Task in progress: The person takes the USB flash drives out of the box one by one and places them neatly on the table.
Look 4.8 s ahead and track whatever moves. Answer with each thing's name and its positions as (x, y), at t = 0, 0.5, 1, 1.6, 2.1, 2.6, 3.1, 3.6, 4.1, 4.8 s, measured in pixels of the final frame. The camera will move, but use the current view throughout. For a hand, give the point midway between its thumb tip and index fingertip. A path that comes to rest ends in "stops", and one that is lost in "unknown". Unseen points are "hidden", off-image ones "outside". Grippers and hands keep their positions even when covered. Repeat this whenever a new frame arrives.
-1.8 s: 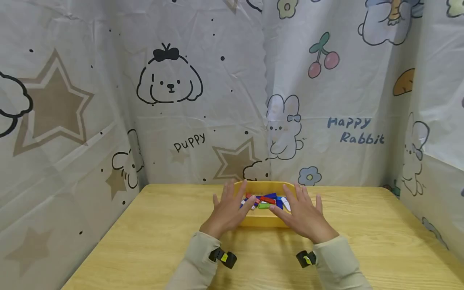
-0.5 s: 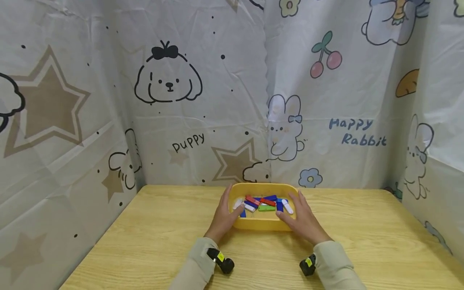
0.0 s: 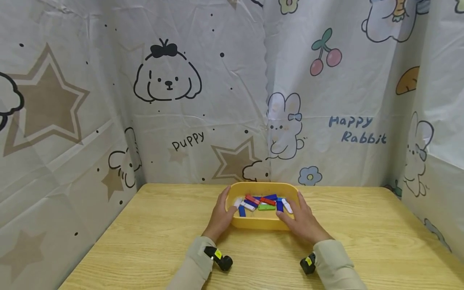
yellow plastic box: (263, 206) (263, 214) (262, 219) (263, 217) stops
white rounded USB drive: (287, 205) (287, 205) (287, 205) (284, 215) (282, 215) (280, 216) (278, 216) (281, 207) (284, 208) (278, 244)
left hand: (227, 194) (225, 202) stops
right hand: (275, 202) (275, 214) (275, 219) (273, 212) (271, 214) (274, 219) (272, 215) (273, 204) (276, 205) (268, 243)

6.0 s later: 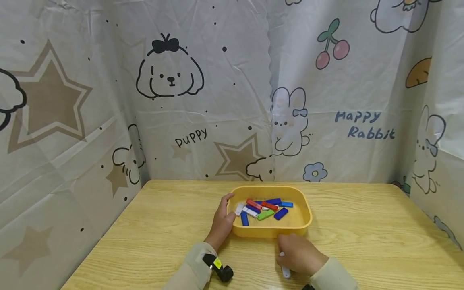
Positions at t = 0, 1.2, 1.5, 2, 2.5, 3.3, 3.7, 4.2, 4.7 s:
white rectangular USB drive: hidden hidden hidden hidden hidden hidden (280, 222) (285, 209) (281, 196)
right hand: (274, 252) (271, 216) (267, 218) (269, 221) (271, 222) (269, 223) (270, 220) (275, 200) (272, 195)

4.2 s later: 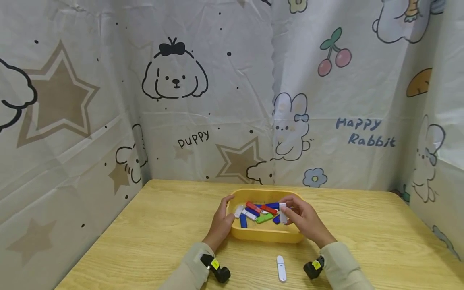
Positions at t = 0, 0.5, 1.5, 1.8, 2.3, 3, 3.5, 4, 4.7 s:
white rectangular USB drive: (283, 213) (280, 199) (265, 245) (268, 255) (268, 266) stops
right hand: (274, 203) (271, 198) (257, 242) (259, 251) (257, 263) (257, 265) (257, 265) (254, 240) (235, 219)

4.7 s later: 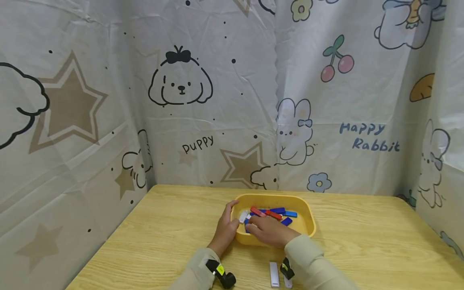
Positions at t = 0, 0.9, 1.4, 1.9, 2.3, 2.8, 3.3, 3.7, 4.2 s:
blue rounded USB drive: (247, 226) (246, 229) (250, 230) (254, 232) (256, 224) (265, 213) (288, 238) (296, 264) (300, 273)
right hand: (240, 224) (242, 226) (242, 229) (246, 229) (248, 221) (254, 210) (275, 235) (284, 260) (287, 268)

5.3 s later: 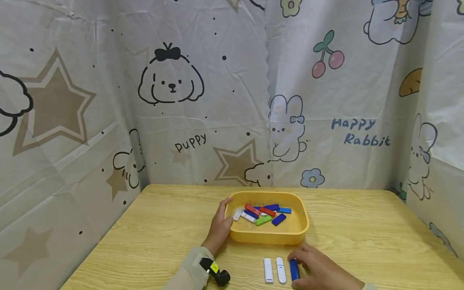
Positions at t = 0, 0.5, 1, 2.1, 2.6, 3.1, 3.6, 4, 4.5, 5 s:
right hand: (282, 267) (282, 266) (278, 241) (266, 220) (269, 222) (271, 222) (272, 223) (272, 222) (268, 221) (273, 225)

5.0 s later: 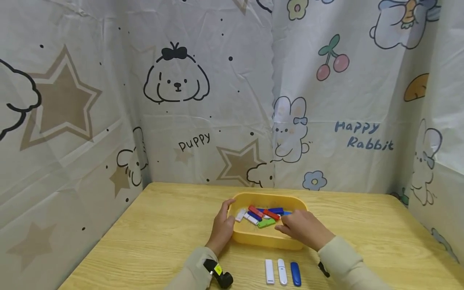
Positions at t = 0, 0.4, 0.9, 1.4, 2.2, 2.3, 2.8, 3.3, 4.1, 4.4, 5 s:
dark blue USB drive: hidden hidden (297, 228) (306, 254) (309, 271) (310, 272) (310, 275) stops
right hand: (275, 226) (285, 234) (289, 228) (292, 248) (298, 264) (300, 265) (300, 269) (300, 272) (295, 253) (283, 231) (262, 218)

